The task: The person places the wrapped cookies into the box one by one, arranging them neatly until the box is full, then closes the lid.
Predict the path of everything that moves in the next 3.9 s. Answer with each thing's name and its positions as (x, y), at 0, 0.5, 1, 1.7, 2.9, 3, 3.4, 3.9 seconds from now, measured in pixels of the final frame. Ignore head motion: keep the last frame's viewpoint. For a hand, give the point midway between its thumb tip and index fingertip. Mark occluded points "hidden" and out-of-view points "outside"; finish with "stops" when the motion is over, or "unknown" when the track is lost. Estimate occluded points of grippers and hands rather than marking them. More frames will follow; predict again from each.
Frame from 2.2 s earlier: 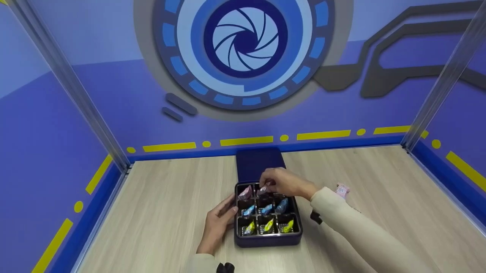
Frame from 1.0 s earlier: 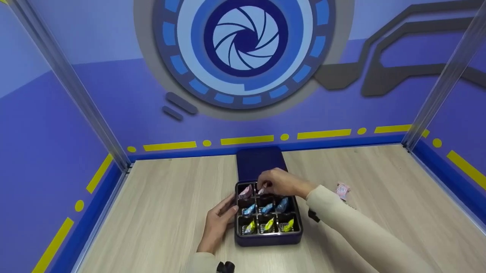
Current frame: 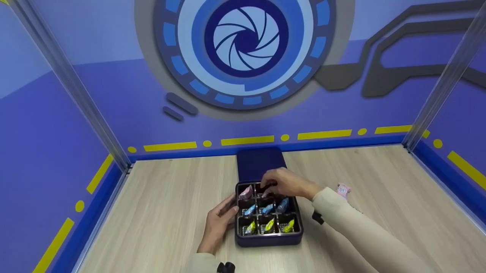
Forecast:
right hand: (266, 192) (272, 188) (281, 186) (294, 188) (310, 191) (311, 191) (322, 193) (327, 195)

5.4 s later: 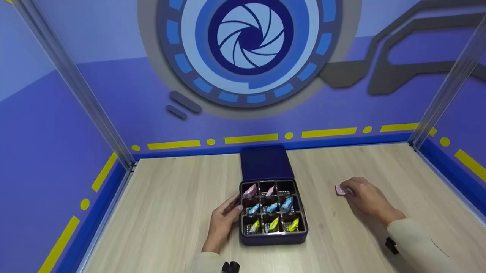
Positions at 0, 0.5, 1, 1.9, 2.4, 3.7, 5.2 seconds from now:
pink wrapped cookie: (341, 190) (341, 189) (335, 186) (315, 190) (307, 192) (294, 185) (286, 186)
right hand: (345, 193) (344, 193) (338, 189) (318, 193) (311, 194) (300, 188) (293, 187)

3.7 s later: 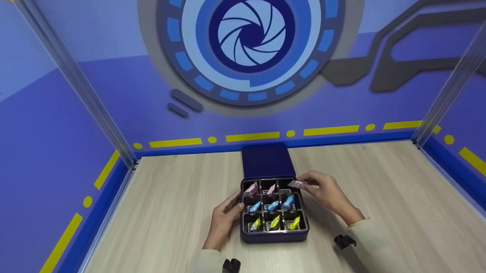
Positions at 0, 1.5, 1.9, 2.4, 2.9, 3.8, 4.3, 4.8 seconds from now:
pink wrapped cookie: (295, 184) (288, 184) (286, 185) (286, 188) (287, 189) stops
left hand: (244, 198) (245, 198) (245, 198) (244, 198) (244, 198) (244, 198) (238, 194) (229, 169)
right hand: (301, 186) (294, 185) (292, 188) (293, 189) (292, 190) (290, 189) (296, 178) (294, 161)

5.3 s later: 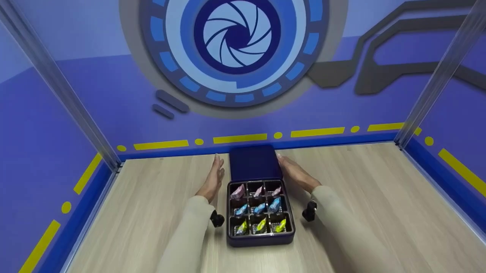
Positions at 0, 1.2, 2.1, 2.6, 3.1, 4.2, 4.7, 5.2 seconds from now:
dark blue tin lid: (254, 162) (254, 164) (254, 156) (255, 161) (258, 173) (261, 200) (260, 202) (260, 204)
left hand: (222, 160) (233, 166) (232, 159) (233, 164) (233, 174) (233, 201) (233, 204) (236, 208)
right hand: (280, 157) (280, 167) (277, 157) (280, 162) (285, 175) (289, 198) (288, 200) (289, 202)

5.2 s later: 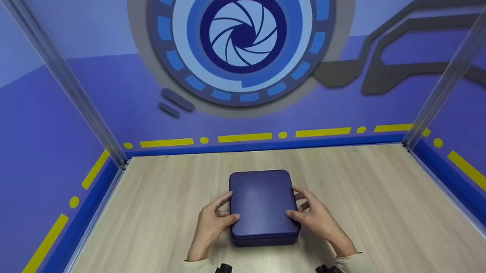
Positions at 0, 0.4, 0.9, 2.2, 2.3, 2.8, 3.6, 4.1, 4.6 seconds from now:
left hand: (239, 206) (240, 207) (242, 207) (239, 213) (239, 213) (240, 212) (243, 188) stops
right hand: (292, 202) (290, 203) (290, 205) (288, 208) (288, 208) (289, 205) (284, 188) stops

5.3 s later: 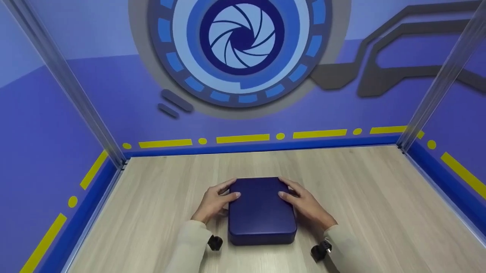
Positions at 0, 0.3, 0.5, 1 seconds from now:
left hand: (241, 188) (241, 196) (240, 206) (239, 218)
right hand: (283, 187) (283, 195) (286, 205) (289, 216)

